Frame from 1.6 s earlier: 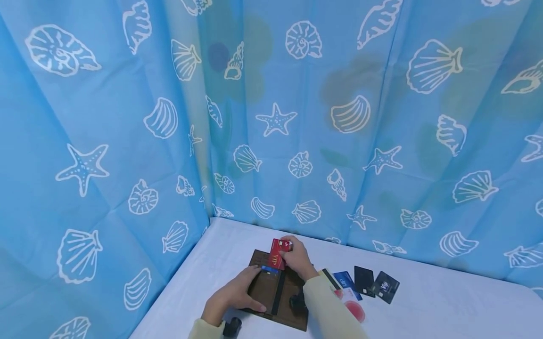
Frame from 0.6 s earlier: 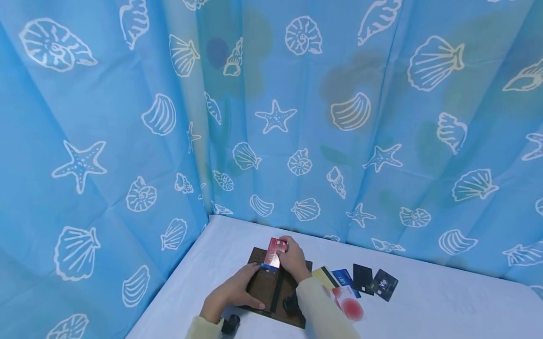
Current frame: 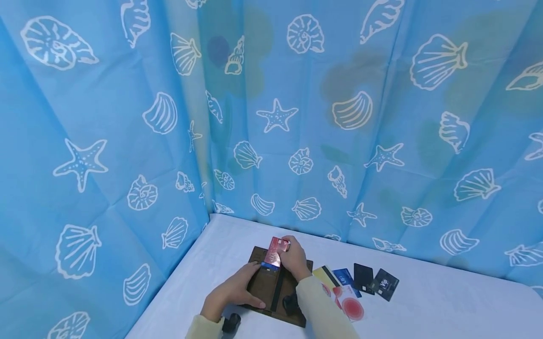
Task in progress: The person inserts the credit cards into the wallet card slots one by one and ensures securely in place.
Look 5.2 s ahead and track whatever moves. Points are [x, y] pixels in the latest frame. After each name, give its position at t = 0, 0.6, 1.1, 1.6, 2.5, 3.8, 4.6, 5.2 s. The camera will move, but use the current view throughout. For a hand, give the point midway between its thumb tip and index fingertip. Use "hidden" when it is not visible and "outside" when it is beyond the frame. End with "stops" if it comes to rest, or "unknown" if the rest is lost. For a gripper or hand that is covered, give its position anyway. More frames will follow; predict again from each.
red VIP card: [276, 251] [275, 251] [272, 253] [272, 255] [269, 258] stops
right hand: [283, 241] [284, 241] [279, 244] [278, 250] [277, 254] [275, 256] stops

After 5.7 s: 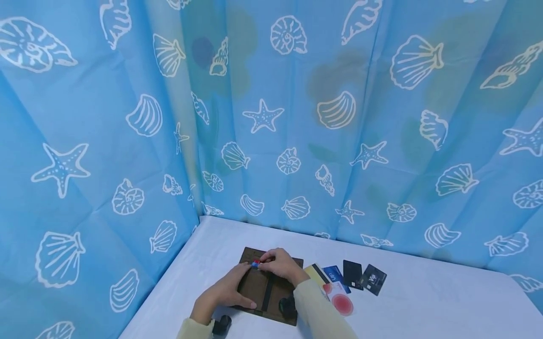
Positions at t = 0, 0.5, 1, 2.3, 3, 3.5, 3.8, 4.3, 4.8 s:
right hand: [264, 260] [263, 261] [263, 261] [327, 254] [366, 259] [366, 267] [368, 269] stops

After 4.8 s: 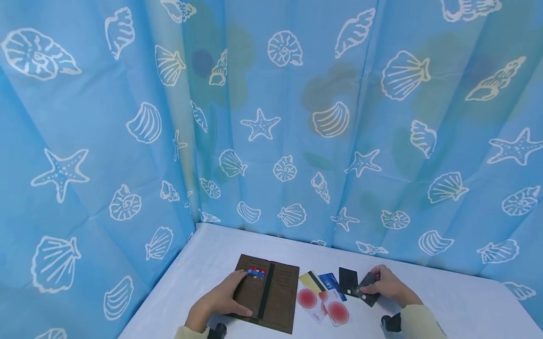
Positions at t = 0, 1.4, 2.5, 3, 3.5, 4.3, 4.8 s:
dark gray VIP card: [368, 287] [368, 287] [376, 269] [353, 253] [313, 247] [278, 248] [267, 255]
right hand: [366, 276] [366, 275] [380, 256] [360, 246] [321, 239] [285, 240] [274, 246]

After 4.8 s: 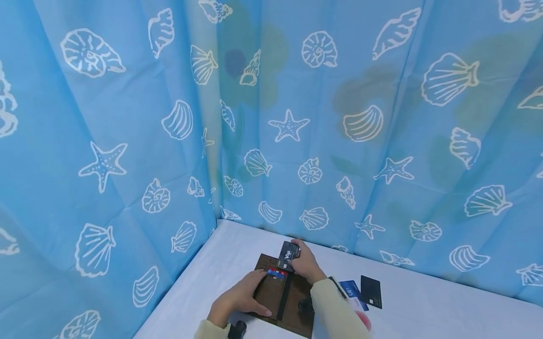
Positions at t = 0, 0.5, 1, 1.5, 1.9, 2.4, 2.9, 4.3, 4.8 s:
dark gray VIP card: [288, 257] [285, 257] [282, 256] [282, 258] [282, 257] [281, 260] [279, 263] stops
right hand: [294, 249] [292, 248] [289, 249] [289, 251] [288, 251] [287, 254] [285, 258] [284, 262] [284, 264]

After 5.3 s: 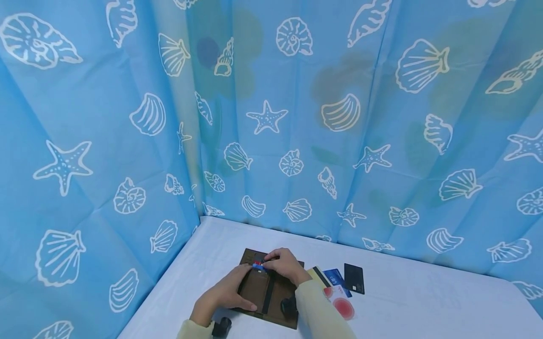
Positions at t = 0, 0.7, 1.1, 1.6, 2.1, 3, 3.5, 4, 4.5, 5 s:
right hand: [268, 258] [268, 258] [268, 258] [268, 258] [285, 259] [327, 259] [347, 257] [356, 259] [354, 263] [352, 265]

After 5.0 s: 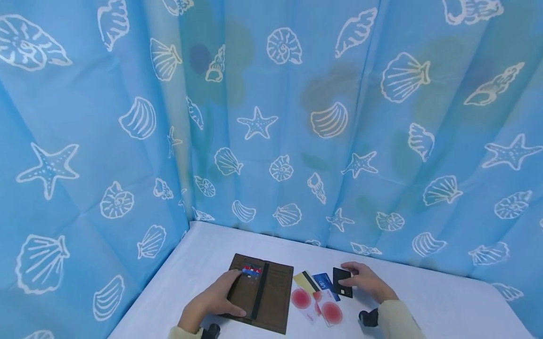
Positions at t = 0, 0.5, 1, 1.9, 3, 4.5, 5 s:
plain black chip card: [343, 282] [342, 284] [343, 285] [342, 287] [350, 277] [306, 261] [292, 268]
right hand: [341, 269] [341, 272] [341, 273] [342, 275] [353, 264] [311, 252] [297, 257]

